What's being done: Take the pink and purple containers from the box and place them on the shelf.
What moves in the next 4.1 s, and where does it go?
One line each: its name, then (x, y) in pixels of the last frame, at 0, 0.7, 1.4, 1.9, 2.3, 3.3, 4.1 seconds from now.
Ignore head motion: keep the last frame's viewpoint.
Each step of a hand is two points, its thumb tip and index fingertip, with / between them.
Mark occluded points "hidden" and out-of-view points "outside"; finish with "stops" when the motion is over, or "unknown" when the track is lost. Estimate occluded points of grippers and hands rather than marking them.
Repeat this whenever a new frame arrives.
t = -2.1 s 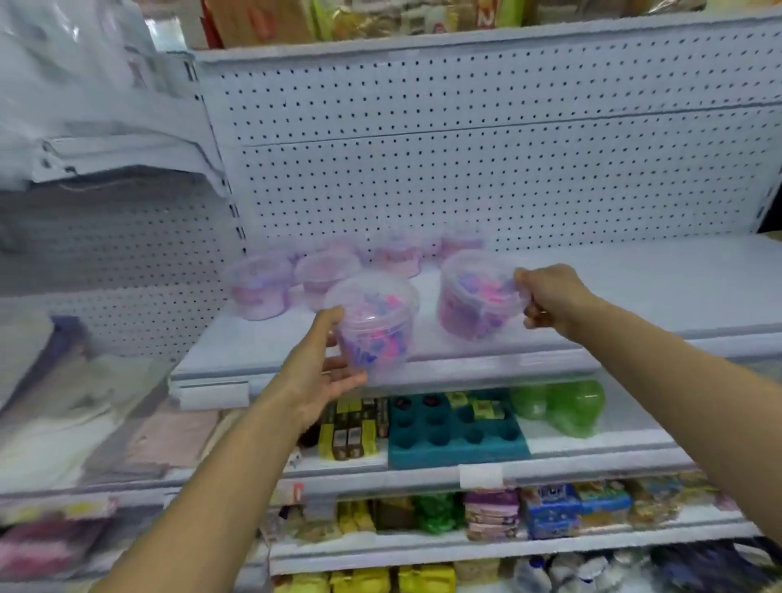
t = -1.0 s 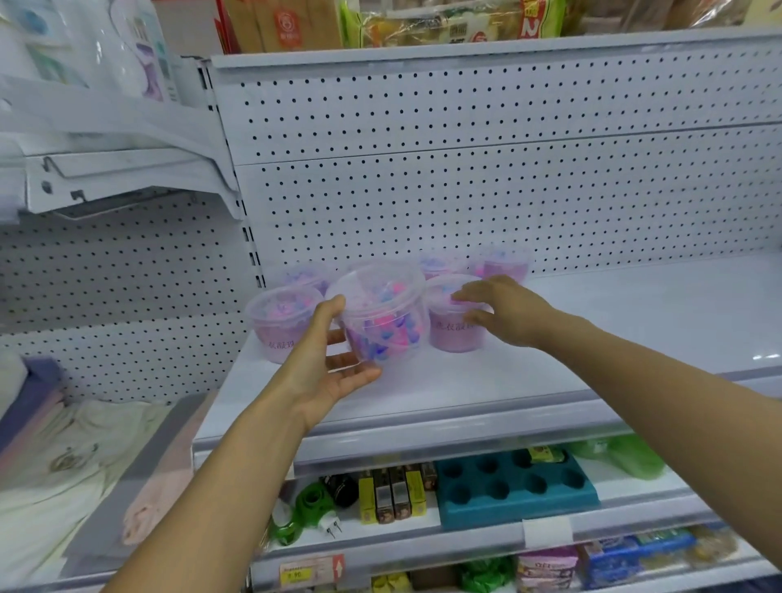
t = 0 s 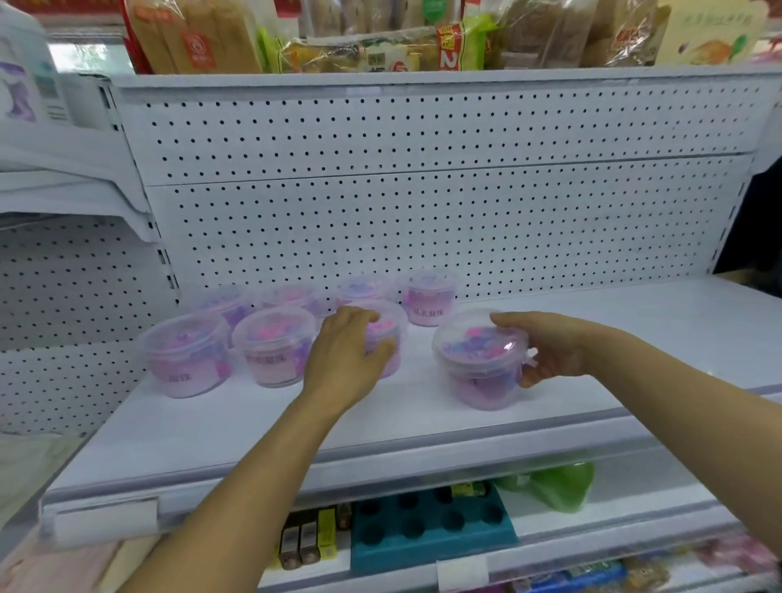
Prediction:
pink and purple container: (379, 336) (373, 337) (361, 330) stops
pink and purple container: (481, 359) (457, 335) stops
left hand: (389, 336)/(377, 314) (372, 336)/(382, 317) (460, 376)/(443, 321) outside outside outside outside
right hand: (487, 326)/(490, 349) (476, 340)/(455, 322) (533, 372)/(529, 332) outside outside outside outside

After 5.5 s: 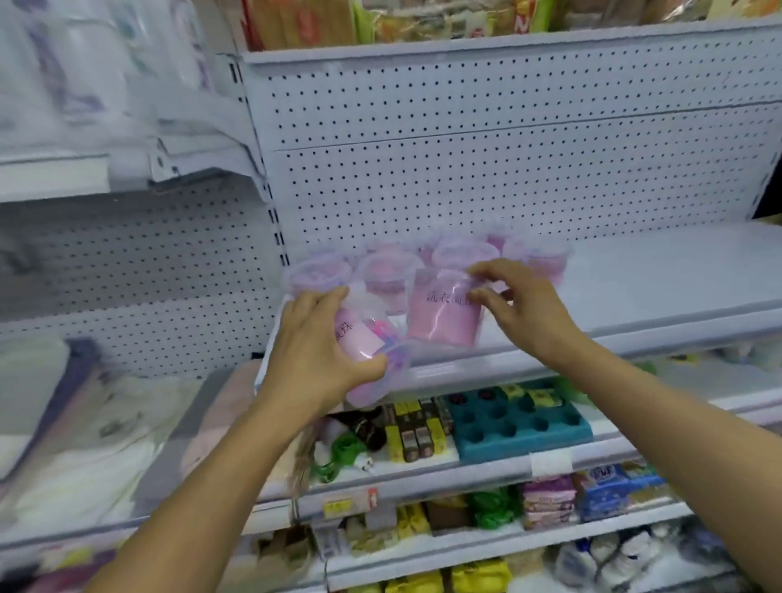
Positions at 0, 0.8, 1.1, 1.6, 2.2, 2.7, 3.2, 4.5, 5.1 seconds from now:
pink and purple container: (445, 306) (309, 333) (319, 329) (331, 323) (317, 325) stops
pink and purple container: (369, 348) (250, 298) (369, 290) (418, 309) (401, 314) (412, 310) stops
left hand: (392, 359)/(351, 281) (285, 338)/(219, 229) (374, 327)/(370, 228) (333, 336)/(336, 303) (310, 349)/(314, 319) (556, 362)/(541, 298) outside outside outside
right hand: (472, 290)/(467, 274) (317, 260)/(322, 271) (368, 244)/(370, 280) (439, 281)/(436, 293) (431, 282)/(430, 302) (620, 343)/(620, 308) outside outside outside

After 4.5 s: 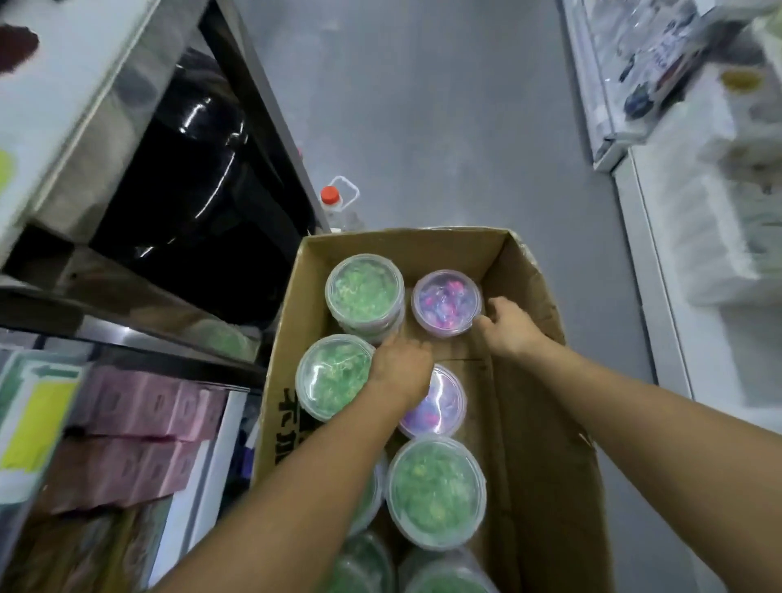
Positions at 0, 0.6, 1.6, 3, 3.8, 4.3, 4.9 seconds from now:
left hand: (416, 369)/(418, 354) (437, 381)/(423, 353) unknown
right hand: (474, 316)/(489, 309) (479, 295)/(478, 307) unknown

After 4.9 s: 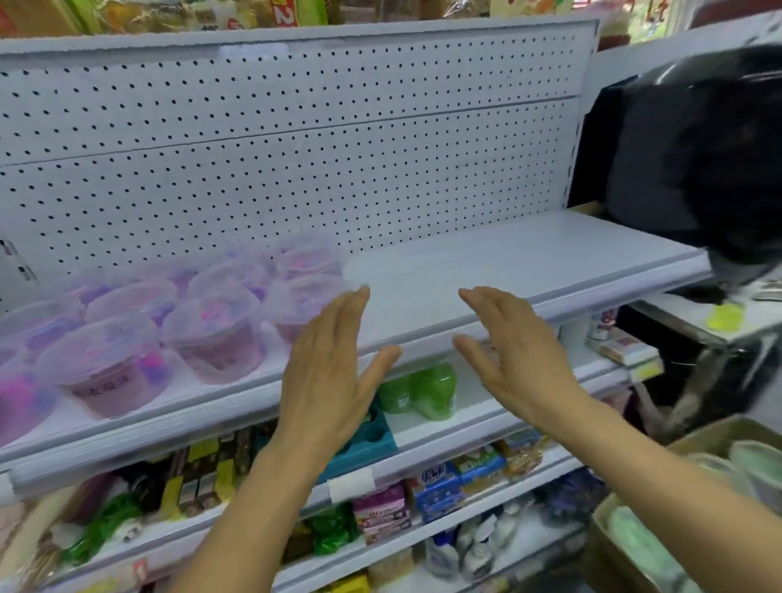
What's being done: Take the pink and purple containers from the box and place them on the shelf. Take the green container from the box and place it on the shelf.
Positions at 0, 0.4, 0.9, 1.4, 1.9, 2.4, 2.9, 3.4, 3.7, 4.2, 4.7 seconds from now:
green container with pink label: (642, 545) (642, 545) (642, 545) (659, 556) (665, 512) (652, 410) (488, 272) (365, 236) (347, 216) (329, 203) (441, 213)
green container with pink label: outside outside outside outside (772, 580) (740, 419) (548, 257) (421, 249) (412, 249) (382, 234) (398, 223)
left hand: (394, 343)/(365, 290) (670, 441)/(631, 387) (718, 549)/(695, 502) (662, 584)/(664, 508) (704, 546)/(657, 462) (691, 428)/(630, 351) (520, 278)/(474, 218) (386, 230)/(353, 192) (360, 199)/(330, 168) (345, 182)/(316, 168) (438, 207)/(424, 157)
right hand: (459, 334)/(464, 292) (729, 436)/(726, 393) outside outside outside (775, 385)/(776, 405) (587, 240)/(580, 251) (450, 229)/(452, 252) (409, 247)/(405, 236) (380, 217)/(383, 222) (445, 180)/(438, 205)

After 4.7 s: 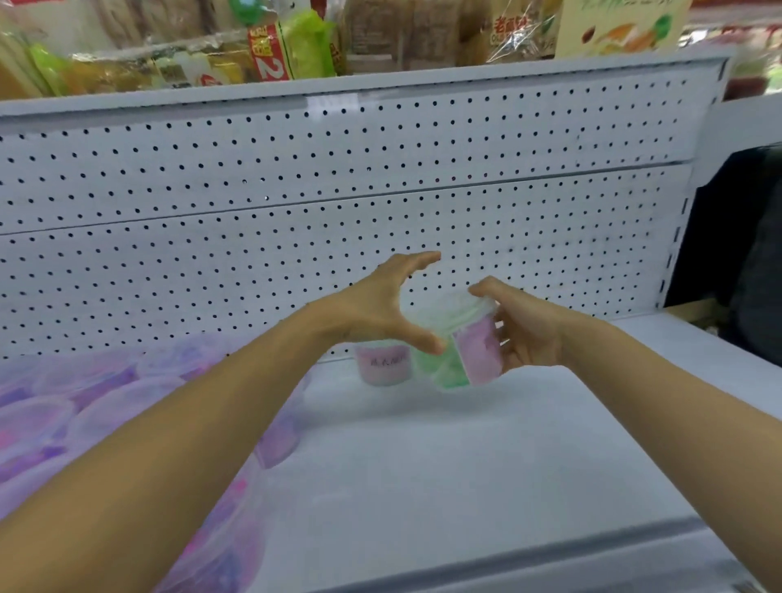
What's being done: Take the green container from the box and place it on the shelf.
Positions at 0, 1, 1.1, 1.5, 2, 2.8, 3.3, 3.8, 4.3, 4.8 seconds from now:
green container with pink label: (382, 359) (383, 354) (382, 353) (387, 352) (372, 347) stops
green container with pink label: outside outside outside outside outside outside outside outside outside (603, 462)
green container with pink label: hidden hidden hidden hidden hidden outside outside outside outside (746, 447)
left hand: (446, 347)/(438, 257) (397, 340)/(385, 320) (389, 340)/(383, 318) (402, 356)/(384, 314) outside/(519, 489) outside outside outside outside (560, 440)/(530, 452)
right hand: (469, 291)/(460, 321) (464, 337)/(449, 313) (460, 337)/(445, 314) (471, 354)/(465, 312) (654, 591)/(644, 497) outside outside outside outside outside/(729, 380)

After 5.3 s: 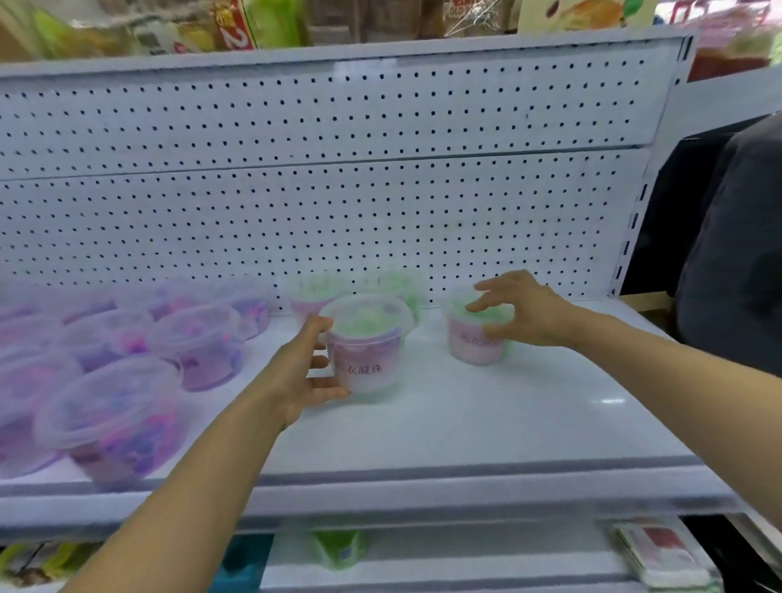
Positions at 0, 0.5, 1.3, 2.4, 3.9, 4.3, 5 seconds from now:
green container with pink label: (365, 341) (388, 340) (552, 348) (547, 293) hidden hidden (619, 384)
green container with pink label: (477, 325) (464, 302) (473, 304) stops
left hand: (332, 323)/(335, 344) (357, 322)/(358, 344) (489, 329)/(470, 310) (507, 329)/(498, 274) outside outside outside
right hand: (482, 333)/(469, 306) (486, 296)/(467, 279) (561, 347)/(549, 322) (567, 311)/(572, 270) outside outside outside

